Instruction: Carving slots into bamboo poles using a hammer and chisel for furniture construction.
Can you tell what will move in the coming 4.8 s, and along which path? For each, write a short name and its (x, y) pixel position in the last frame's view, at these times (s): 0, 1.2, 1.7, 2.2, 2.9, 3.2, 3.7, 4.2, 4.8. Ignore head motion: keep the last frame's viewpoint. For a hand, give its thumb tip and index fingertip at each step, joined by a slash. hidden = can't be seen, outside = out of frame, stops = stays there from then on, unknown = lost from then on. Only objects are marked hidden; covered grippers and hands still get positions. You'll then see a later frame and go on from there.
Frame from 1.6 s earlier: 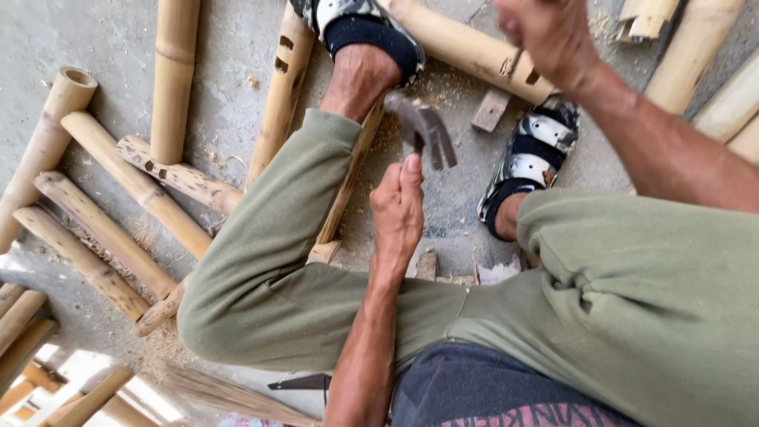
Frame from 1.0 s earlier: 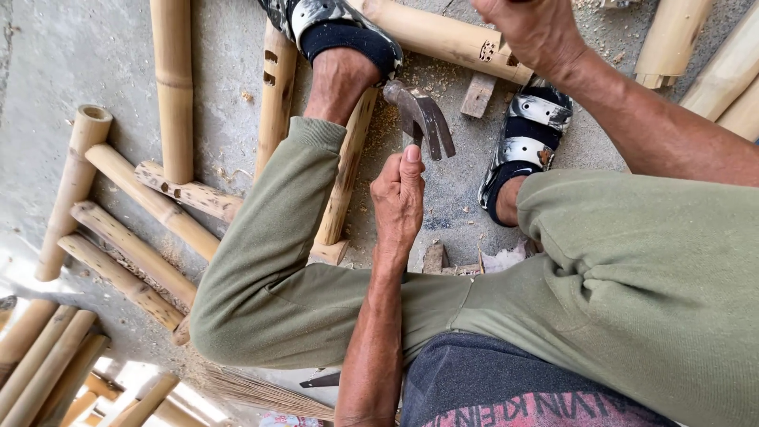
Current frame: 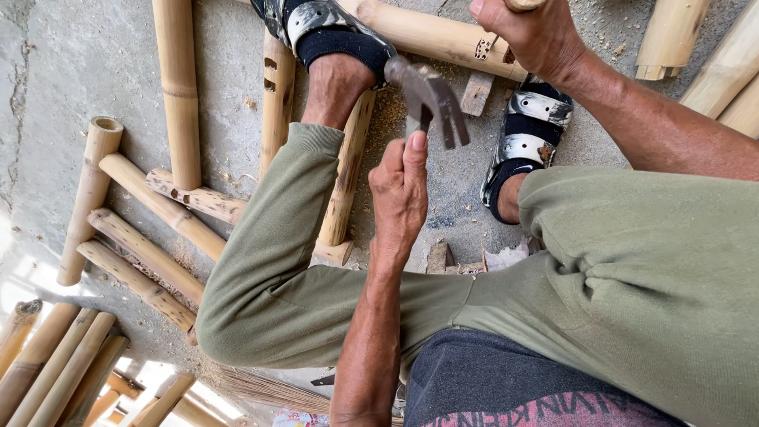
claw hammer: (419, 117) (556, 38) (437, 90) (408, 126) (434, 128) (498, 102) (531, 102) (431, 118) (404, 127)
wooden-handled chisel: (514, 12) hidden (521, 18) (516, 16) (533, 30) (530, 40) (526, 58) (512, 17) (493, 11)
left hand: (416, 142)/(418, 171) (602, 56)/(532, 43) (438, 120)/(426, 149) (406, 150)/(415, 174) (436, 151)/(434, 172) (518, 126)/(467, 133) (562, 124)/(493, 131) (431, 140)/(420, 170) (403, 146)/(413, 172)
right hand: (483, 11)/(489, 26) (509, 29)/(514, 29) (477, 24)/(486, 30) (508, 3)/(516, 23) (489, 31)/(499, 48) (488, 60)/(509, 71) (484, 66)/(498, 76) (472, 26)/(490, 41) outside/(518, 17)

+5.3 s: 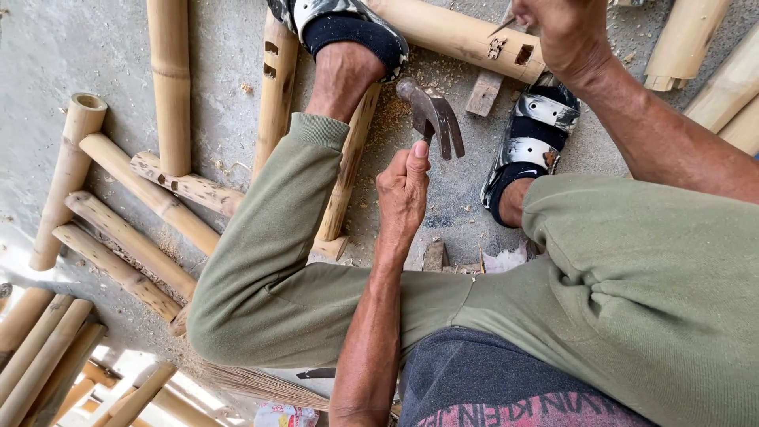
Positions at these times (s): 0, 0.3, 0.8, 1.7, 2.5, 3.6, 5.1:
claw hammer: (422, 129) (423, 128) (447, 92) (502, 57) (416, 102) (523, 46) (402, 115)
wooden-handled chisel: (515, 18) (521, 20) (540, 23) hidden hidden hidden (507, 26)
left hand: (422, 148)/(429, 174) (421, 149)/(429, 174) (445, 114)/(437, 146) (526, 76)/(471, 95) (416, 122)/(416, 155) (544, 78)/(493, 84) (402, 131)/(407, 149)
right hand: outside/(527, 20) outside/(519, 22) (499, 21)/(509, 20) outside/(498, 9) unknown

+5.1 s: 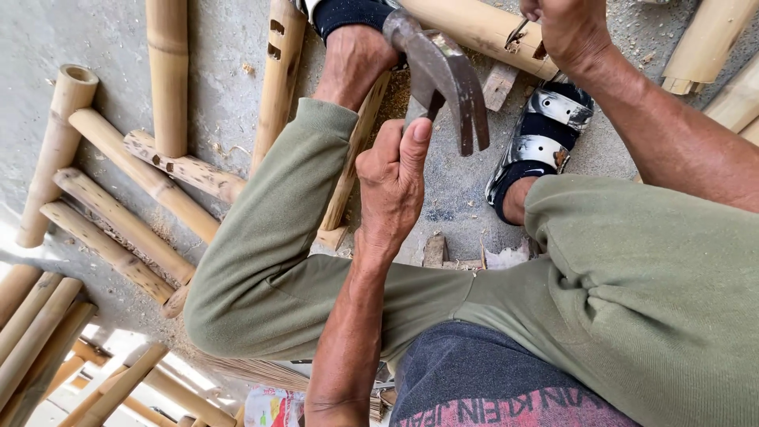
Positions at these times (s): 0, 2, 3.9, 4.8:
claw hammer: (420, 109) (417, 109) (493, 8) outside
wooden-handled chisel: (527, 19) (533, 30) hidden (546, 6)
left hand: (421, 127)/(421, 145) (418, 125)/(421, 150) (497, 37)/(473, 66) (492, 30)/(464, 69)
right hand: outside/(535, 17) (534, 4)/(540, 18) unknown

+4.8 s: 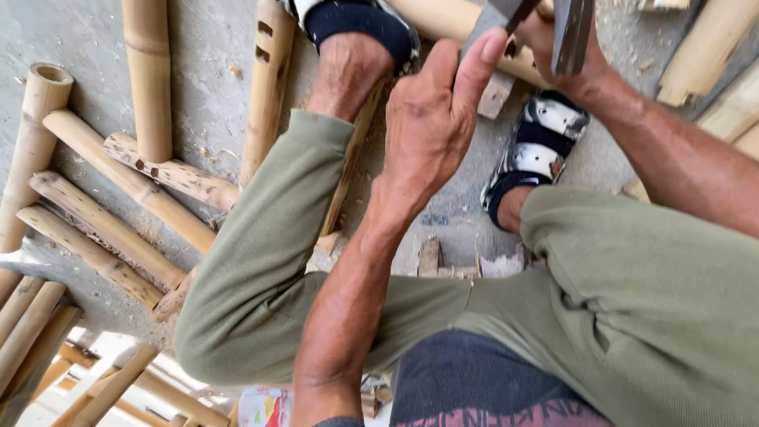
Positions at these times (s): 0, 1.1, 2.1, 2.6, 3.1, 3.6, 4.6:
claw hammer: (491, 23) (489, 22) (504, 23) (503, 20) outside (456, 85) (455, 112)
wooden-handled chisel: (546, 11) hidden hidden hidden hidden (589, 16) (589, 43)
left hand: (494, 61)/(463, 95) (491, 56)/(466, 80) (511, 59)/(493, 62) (512, 54)/(467, 74) (528, 44)/(486, 68) (455, 104)/(444, 133) (457, 131)/(445, 155)
right hand: (514, 26)/(521, 38) (535, 6)/(519, 27) (525, 16)/(520, 29) (516, 9)/(514, 21) outside/(538, 14) outside/(568, 25) (540, 31)/(551, 64)

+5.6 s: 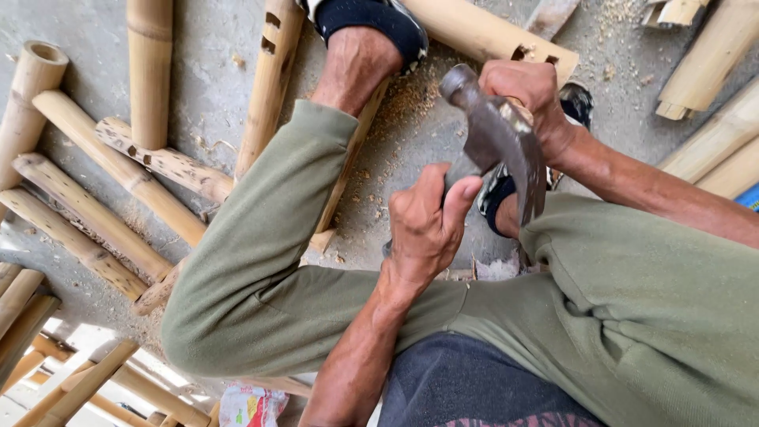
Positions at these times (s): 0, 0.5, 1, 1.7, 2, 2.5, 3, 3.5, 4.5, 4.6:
claw hammer: (466, 168) (450, 127) (454, 122) (486, 78) (525, 49) (569, 16) (545, 43) (530, 89) (470, 73) (470, 69)
wooden-handled chisel: (517, 111) (559, 14) (599, 9) (558, 11) (558, 11) (560, 13) (561, 14) (551, 36) outside outside
left hand: (478, 172)/(456, 172) (449, 142)/(443, 166) (453, 137)/(448, 160) (489, 99)/(474, 121) (533, 80)/(498, 102) (599, 40)/(529, 72) (578, 70)/(498, 94) (546, 109)/(478, 126) (474, 88)/(458, 115) (473, 86)/(458, 113)
right hand: (464, 95)/(493, 103) outside/(560, 16) outside/(558, 23) outside (577, 19)/(576, 11) (547, 26)/(566, 16) (517, 31)/(533, 33) (508, 37)/(528, 53) outside/(557, 17) outside/(553, 23)

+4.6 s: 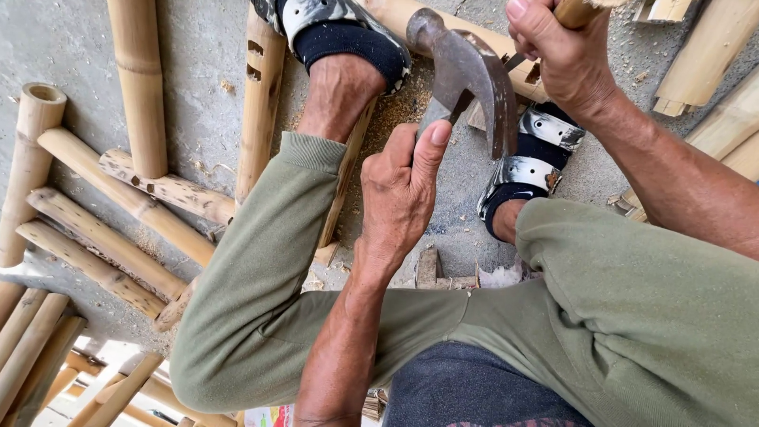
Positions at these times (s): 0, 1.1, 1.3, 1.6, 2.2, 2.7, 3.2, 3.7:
claw hammer: (439, 111) (488, 115) (486, 115) (451, 116) (459, 114) (492, 119) (475, 101) (470, 89)
wooden-handled chisel: (562, 20) (539, 9) (570, 20) (562, 17) (560, 22) (547, 14) (577, 20) (560, 0)
left hand: (441, 131)/(433, 150) (512, 154)/(467, 155) (494, 143)/(455, 163) (456, 136)/(432, 160) (465, 136)/(438, 158) (507, 144)/(459, 163) (490, 123)/(460, 146) (475, 112)/(447, 140)
right hand: (523, 9)/(527, 45) (475, 78)/(499, 87) (509, 38)/(520, 44) (516, 19)/(533, 46) (498, 40)/(515, 48) (490, 72)/(507, 92) (520, 13)/(532, 21) (493, 35)/(500, 23)

